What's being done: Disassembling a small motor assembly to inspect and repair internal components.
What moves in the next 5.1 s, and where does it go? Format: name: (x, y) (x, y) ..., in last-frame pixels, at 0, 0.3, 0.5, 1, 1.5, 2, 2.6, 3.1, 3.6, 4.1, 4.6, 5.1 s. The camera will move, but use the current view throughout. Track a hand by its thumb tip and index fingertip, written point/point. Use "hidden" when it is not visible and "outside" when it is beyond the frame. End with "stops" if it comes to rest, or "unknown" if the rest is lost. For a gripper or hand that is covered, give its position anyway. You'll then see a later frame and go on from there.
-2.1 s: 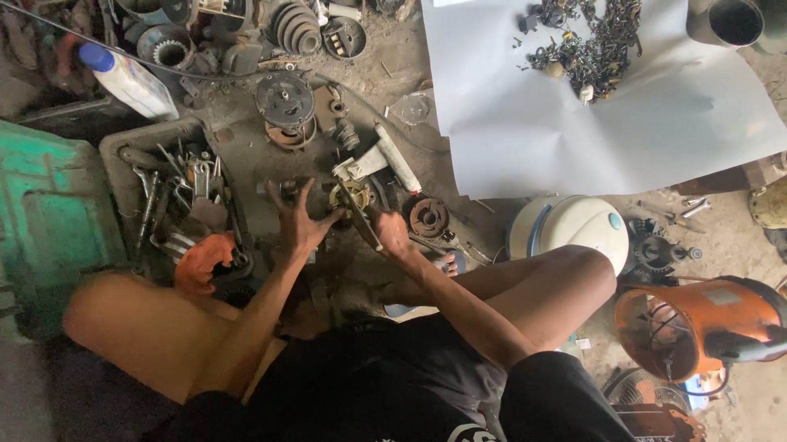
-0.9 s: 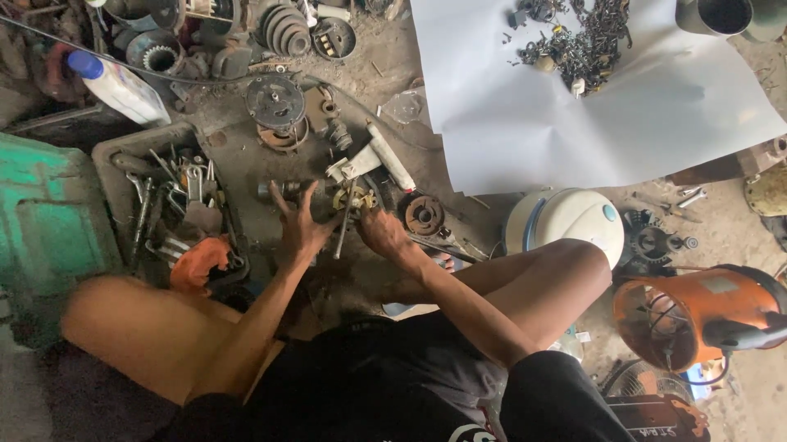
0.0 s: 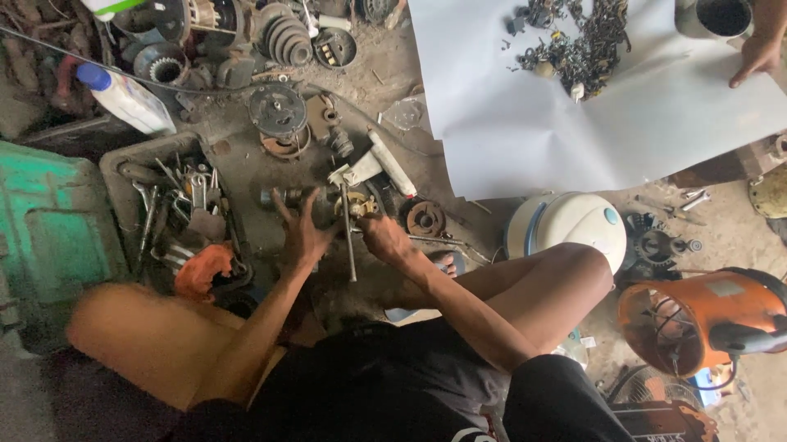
metal T-handle socket wrench: (350, 226) (350, 223) (361, 214) (359, 218) (383, 193) (371, 207) (378, 200) (376, 203) (376, 205) (377, 206) (381, 204) (373, 204)
right hand: (365, 232)/(360, 229) (359, 233)/(355, 223) (369, 224)/(367, 217) (366, 228)/(366, 220) (387, 207)/(392, 203) (377, 210)/(382, 212) (385, 209)/(388, 207) (383, 211)/(386, 207) (386, 210)/(391, 208) (385, 209)/(388, 209) (382, 206)/(386, 204) (374, 221)/(379, 215)

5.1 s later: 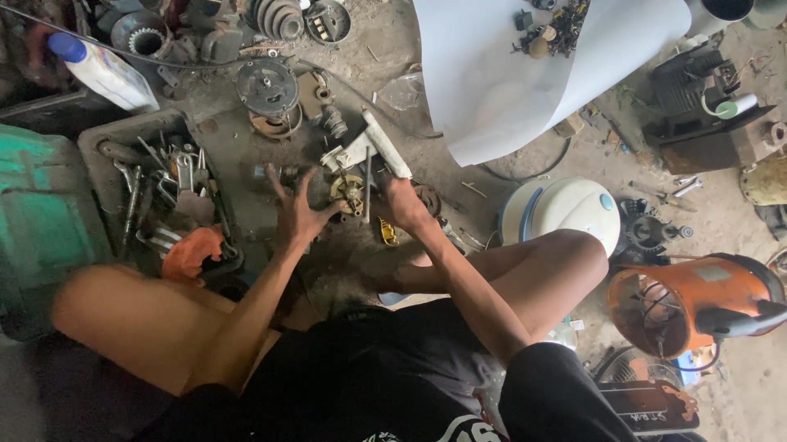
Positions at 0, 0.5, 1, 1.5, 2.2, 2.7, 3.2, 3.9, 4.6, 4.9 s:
metal T-handle socket wrench: (369, 184) (356, 206) (352, 210) (361, 201) (356, 207) (356, 209) (367, 192) (413, 171) (422, 168) (404, 176)
right hand: (369, 201)/(375, 195) (368, 215)/(370, 215) (359, 221)/(365, 218) (369, 215)/(370, 198) (367, 215)/(367, 209) (365, 217)/(363, 209) (369, 205)/(368, 194) (436, 187)/(404, 189) (445, 181)/(406, 190) (412, 182)/(378, 192)

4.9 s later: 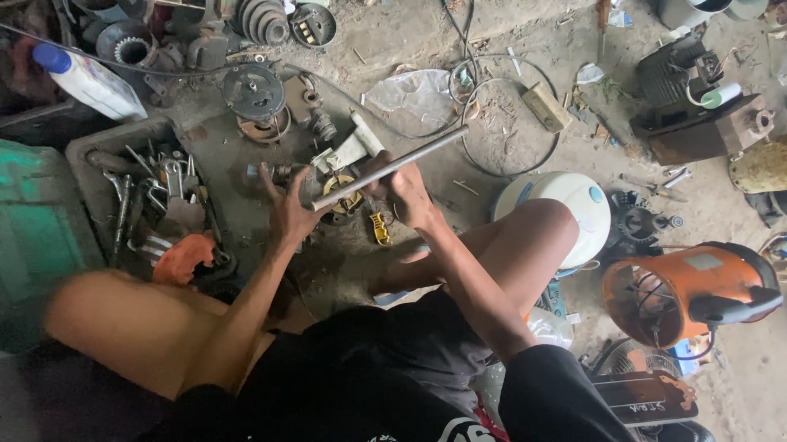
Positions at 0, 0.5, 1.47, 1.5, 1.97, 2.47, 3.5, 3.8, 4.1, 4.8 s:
metal T-handle socket wrench: (389, 169) (393, 160) (370, 188) (365, 184) (378, 171) (381, 176) (420, 236) (386, 246) (400, 247) (386, 213)
pump motor assembly with brass impeller and pipe fittings: (316, 189) (312, 188) (307, 191) (307, 191) (308, 190) (311, 189) (317, 198) (323, 199) (326, 203) (322, 196)
left hand: (330, 200)/(303, 166) (332, 196)/(298, 164) (329, 197)/(294, 165) (329, 197)/(295, 166) (327, 196)/(293, 166) (330, 199)/(291, 157) (317, 184)/(298, 196) (325, 185)/(301, 193) (326, 187)/(304, 199) (324, 201)/(292, 195)
right hand: (396, 175)/(364, 187) (377, 183)/(379, 175) (355, 189)/(370, 175) (355, 188)/(367, 173) (347, 191)/(380, 198) (355, 210)/(371, 160) (410, 245)/(429, 239) (401, 260)/(405, 251) (382, 268)/(424, 277) (380, 221)/(409, 237)

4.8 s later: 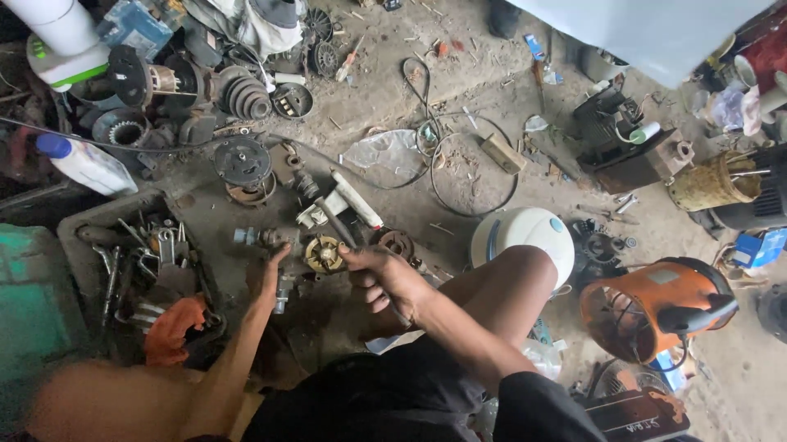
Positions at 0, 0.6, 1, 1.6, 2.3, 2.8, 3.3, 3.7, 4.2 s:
metal T-handle socket wrench: (350, 246) (364, 261) (365, 259) (361, 265) (357, 284) (354, 264) (351, 255) (350, 248) (356, 246)
left hand: (301, 254)/(271, 253) (297, 253)/(291, 256) (288, 245)/(286, 249) (294, 248)/(283, 262) (278, 252)/(282, 258) (285, 270)/(287, 244) (289, 252)/(276, 259) (280, 253)/(288, 268) (288, 247)/(279, 268)
right hand: (345, 253)/(373, 264) (366, 230)/(377, 265) (383, 269)/(401, 240) (352, 269)/(369, 254) (360, 270)/(357, 260) (355, 247)/(357, 235) (356, 235)/(356, 220) (363, 240)/(363, 220) (368, 249)/(377, 251)

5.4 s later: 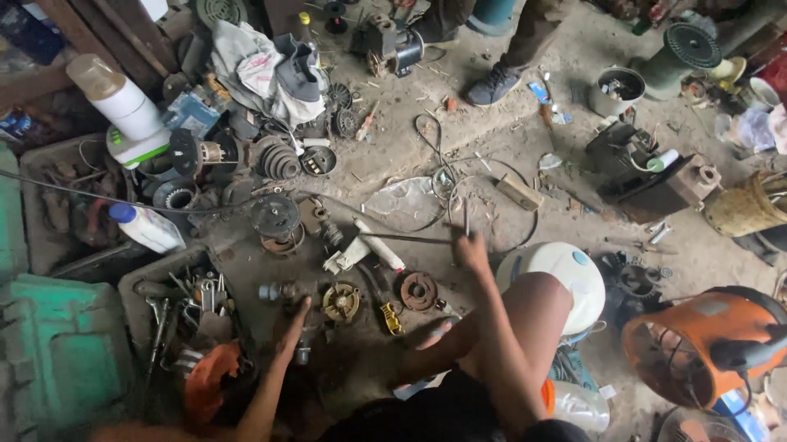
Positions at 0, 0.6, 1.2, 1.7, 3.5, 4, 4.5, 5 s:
metal T-handle socket wrench: (437, 241) (415, 258) (403, 274) (399, 288) (401, 268) (433, 229) (392, 247) (362, 276)
pump motor assembly with brass impeller and pipe fittings: (315, 302) (330, 302) (325, 293) (322, 298) (307, 304) (327, 313) (321, 289) (326, 290)
left hand: (312, 292)/(300, 300) (324, 297)/(299, 297) (316, 282)/(295, 290) (320, 289)/(296, 291) (297, 304)/(296, 304) (335, 311)/(313, 304) (339, 278)/(314, 289) (334, 283)/(310, 295)
right hand: (452, 231)/(450, 227) (439, 265)/(436, 271) (396, 289)/(398, 294) (354, 302)/(357, 304) (422, 277)/(415, 281) (426, 230)/(433, 241) (383, 261)/(390, 256) (360, 292)/(364, 284)

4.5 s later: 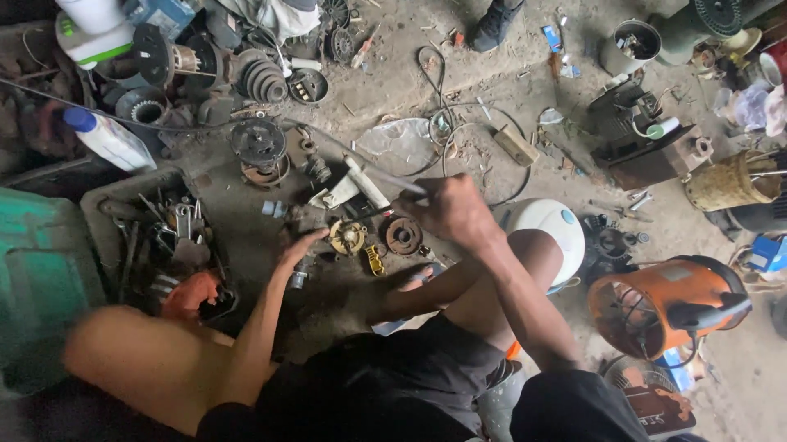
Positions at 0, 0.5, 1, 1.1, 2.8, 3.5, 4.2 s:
metal T-handle socket wrench: (416, 192) (379, 220) (373, 252) (374, 251) (389, 245) (388, 228) (401, 213)
left hand: (342, 221)/(312, 231) (335, 226)/(307, 236) (330, 233)/(292, 238) (332, 232)/(293, 237) (342, 244)/(302, 245) (337, 233)/(303, 248) (331, 236)/(314, 244)
right hand: (405, 206)/(411, 202) (376, 235)/(381, 227) (354, 257)/(361, 253) (353, 257)/(363, 253) (368, 229)/(383, 238) (385, 225)/(394, 224) (388, 198)/(401, 203)

